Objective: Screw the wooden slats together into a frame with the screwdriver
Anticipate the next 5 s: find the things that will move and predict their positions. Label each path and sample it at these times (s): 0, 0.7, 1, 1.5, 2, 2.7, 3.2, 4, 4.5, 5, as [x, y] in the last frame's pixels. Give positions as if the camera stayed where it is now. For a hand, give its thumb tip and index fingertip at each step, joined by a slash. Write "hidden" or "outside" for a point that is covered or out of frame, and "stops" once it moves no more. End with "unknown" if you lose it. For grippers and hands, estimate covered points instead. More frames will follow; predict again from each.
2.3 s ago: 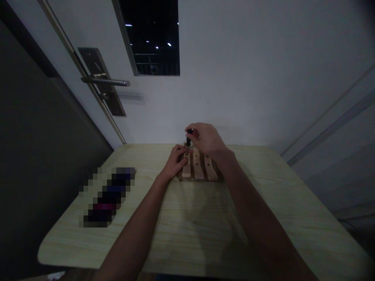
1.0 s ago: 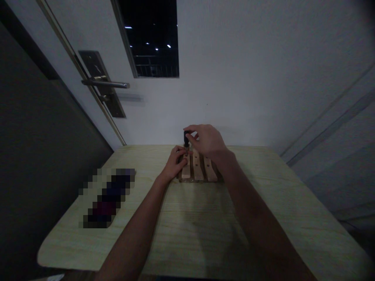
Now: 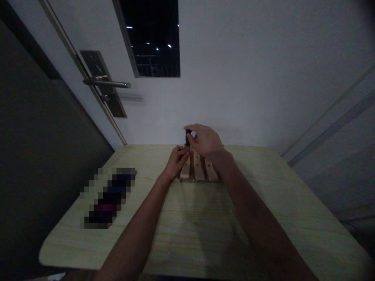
left hand: [189, 154]/[192, 155] [189, 155]/[192, 155] [189, 154]/[192, 155] [189, 155]/[192, 155] [189, 155]/[192, 156] [189, 155]/[192, 156] [189, 155]/[192, 155] [190, 158]/[191, 155] [190, 158]/[189, 153] [188, 162]/[189, 151]

